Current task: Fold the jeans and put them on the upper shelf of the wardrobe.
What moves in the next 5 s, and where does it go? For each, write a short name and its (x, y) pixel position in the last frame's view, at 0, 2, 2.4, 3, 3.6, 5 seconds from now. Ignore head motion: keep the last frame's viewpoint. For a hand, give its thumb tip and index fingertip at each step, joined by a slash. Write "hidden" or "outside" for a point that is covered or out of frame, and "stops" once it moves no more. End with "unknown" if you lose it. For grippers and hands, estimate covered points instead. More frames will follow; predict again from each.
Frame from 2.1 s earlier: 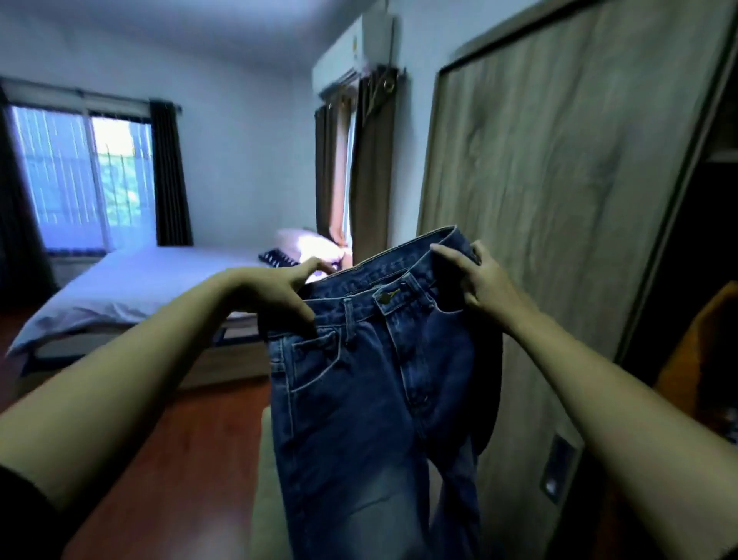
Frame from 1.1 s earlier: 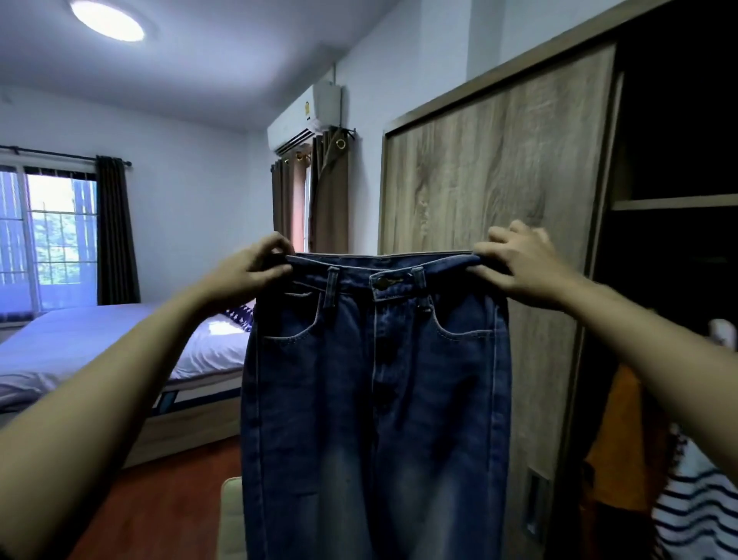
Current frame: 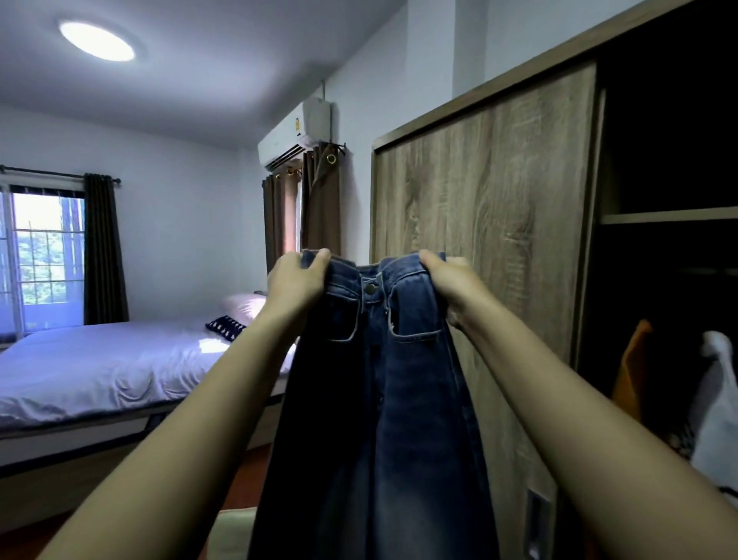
blue denim jeans: (375, 421) hidden (348, 420) (342, 424) outside (361, 444)

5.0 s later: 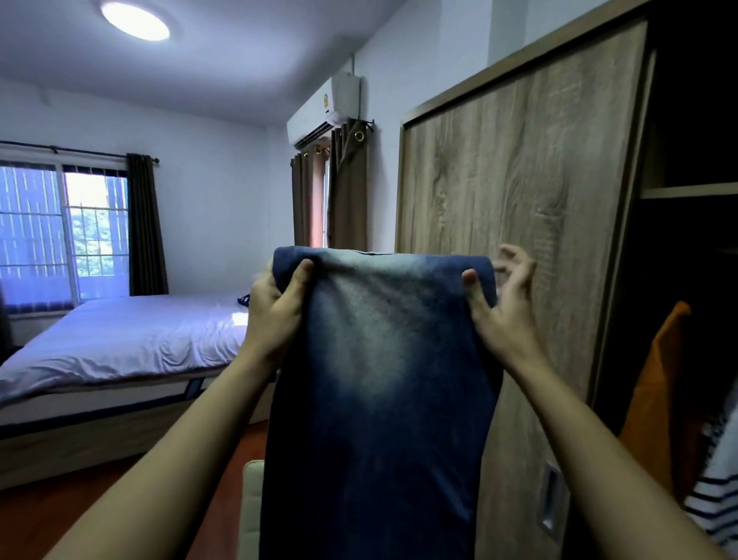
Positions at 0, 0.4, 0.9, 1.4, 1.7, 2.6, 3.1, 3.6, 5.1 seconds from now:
blue denim jeans: (381, 398) (374, 421) (365, 415) (378, 428) (367, 464) (362, 467) (384, 464) (356, 454) (356, 462)
left hand: (309, 264)/(317, 264) (324, 352)/(311, 299) (323, 311)/(304, 294) (316, 343)/(317, 320) (310, 322)/(295, 315) (321, 367)/(328, 326) (316, 393)/(314, 300) (292, 356)/(295, 338) (291, 322)/(288, 334)
right hand: (456, 279)/(470, 266) (436, 278)/(439, 280) (431, 366)/(426, 352) (457, 328)/(431, 330) (438, 360)/(436, 334) (430, 381)/(481, 295) (440, 346)/(467, 315) (422, 374)/(478, 292) (434, 334)/(439, 336)

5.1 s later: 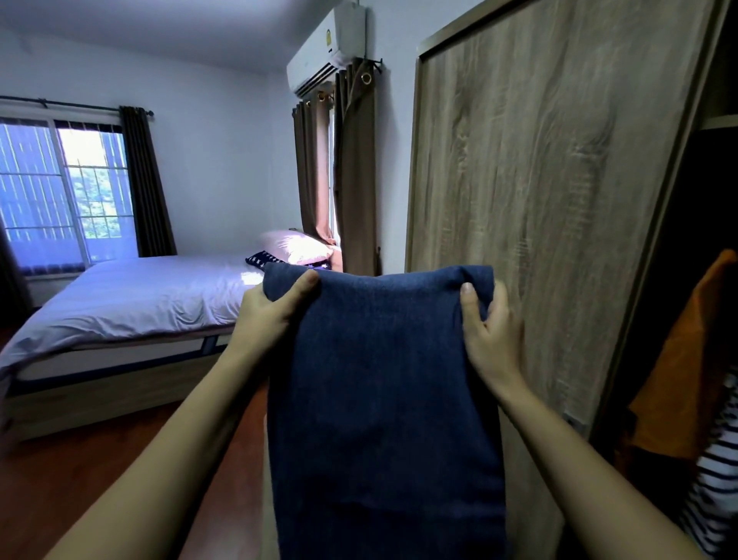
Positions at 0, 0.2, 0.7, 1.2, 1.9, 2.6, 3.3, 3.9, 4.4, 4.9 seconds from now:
blue denim jeans: (385, 413) (378, 423) (391, 442) (432, 414) (397, 365) (381, 447) (376, 421) (380, 397) (399, 412) (381, 414)
left hand: (312, 271)/(308, 284) (340, 285)/(336, 291) (340, 310)/(336, 305) (365, 381)/(357, 343) (349, 325)/(350, 303) (319, 370)/(319, 327) (299, 388)/(302, 298) (307, 306)/(306, 313) (313, 302)/(323, 312) (345, 326)/(344, 309)
right hand: (468, 282)/(469, 287) (428, 292)/(454, 242) (363, 315)/(403, 323) (372, 257)/(424, 258) (458, 382)/(467, 329) (473, 348)/(460, 358) (465, 380)/(471, 317) (474, 309)/(479, 302) (492, 287)/(477, 313) (400, 330)/(413, 281)

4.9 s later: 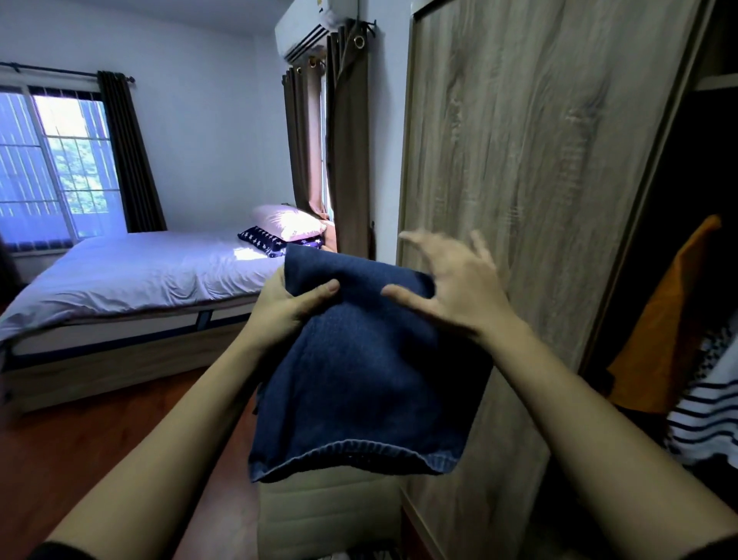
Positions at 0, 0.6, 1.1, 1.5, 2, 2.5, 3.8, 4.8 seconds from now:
blue denim jeans: (369, 369) (398, 348) (380, 325) (428, 341) (615, 261) hidden hidden outside
left hand: (334, 287)/(333, 271) (315, 344)/(274, 330) (320, 339)/(310, 357) (376, 313)/(385, 322) (543, 235)/(537, 235) outside outside outside
right hand: (387, 289)/(401, 242) (351, 263)/(386, 253) (389, 234)/(408, 251) (485, 265)/(485, 292) (716, 306)/outside unknown

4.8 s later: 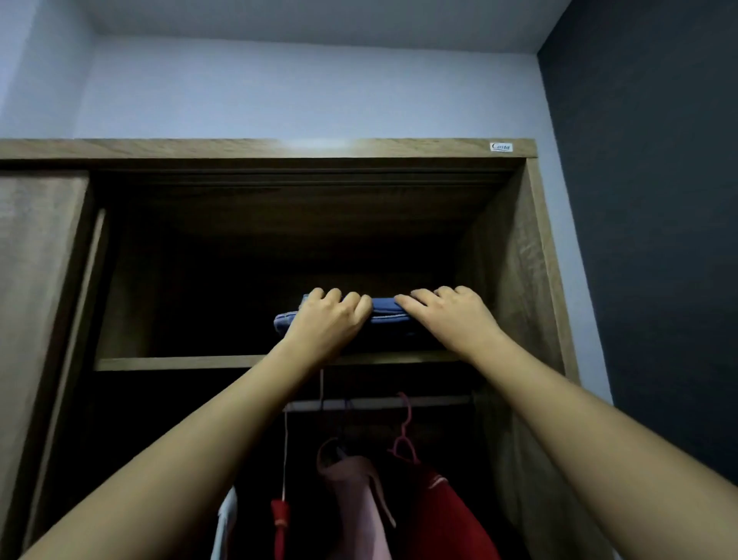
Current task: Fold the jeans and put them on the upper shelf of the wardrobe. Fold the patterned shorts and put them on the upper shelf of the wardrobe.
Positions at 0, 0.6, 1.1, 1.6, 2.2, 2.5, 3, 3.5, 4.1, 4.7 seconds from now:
blue denim jeans: (381, 312) (411, 334) (399, 339) (399, 339) hidden hidden hidden hidden hidden hidden
left hand: (350, 317)/(355, 304) (387, 332)/(394, 317) (368, 307)/(372, 287) outside/(30, 532) unknown
right hand: (426, 315)/(399, 286) (434, 334)/(416, 313) (426, 325)/(423, 298) outside/(146, 479) unknown

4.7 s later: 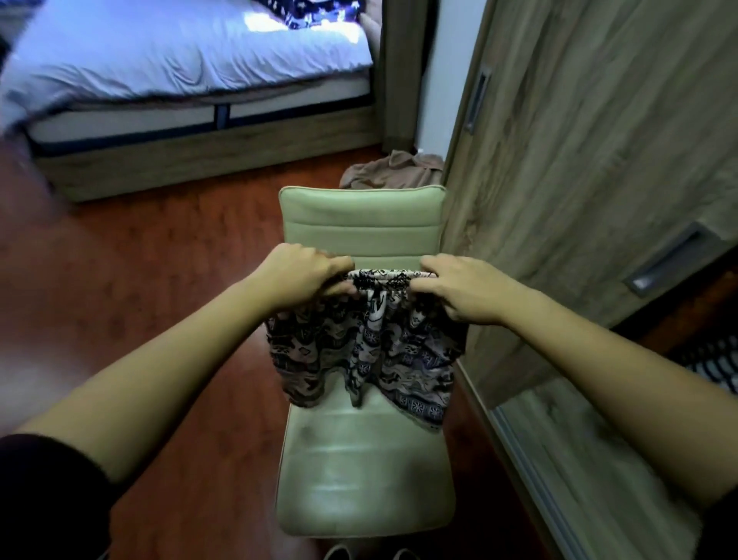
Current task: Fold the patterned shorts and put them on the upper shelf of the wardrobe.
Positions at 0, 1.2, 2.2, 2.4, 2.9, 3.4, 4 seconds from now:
elephant-patterned shorts: (367, 341) (379, 324) (394, 366) (422, 369) (418, 386) (358, 427) (354, 420)
left hand: (360, 287)/(343, 264) (371, 306)/(397, 259) (425, 326)/(397, 309) (459, 319)/(441, 305) (395, 345)/(392, 339) (282, 420)/(279, 417) (278, 408)/(270, 414)
right hand: (443, 299)/(415, 287) (414, 269)/(396, 269) (430, 293)/(429, 269) (458, 286)/(459, 265) (401, 322)/(410, 301) (380, 418)/(392, 398) (417, 372)/(420, 370)

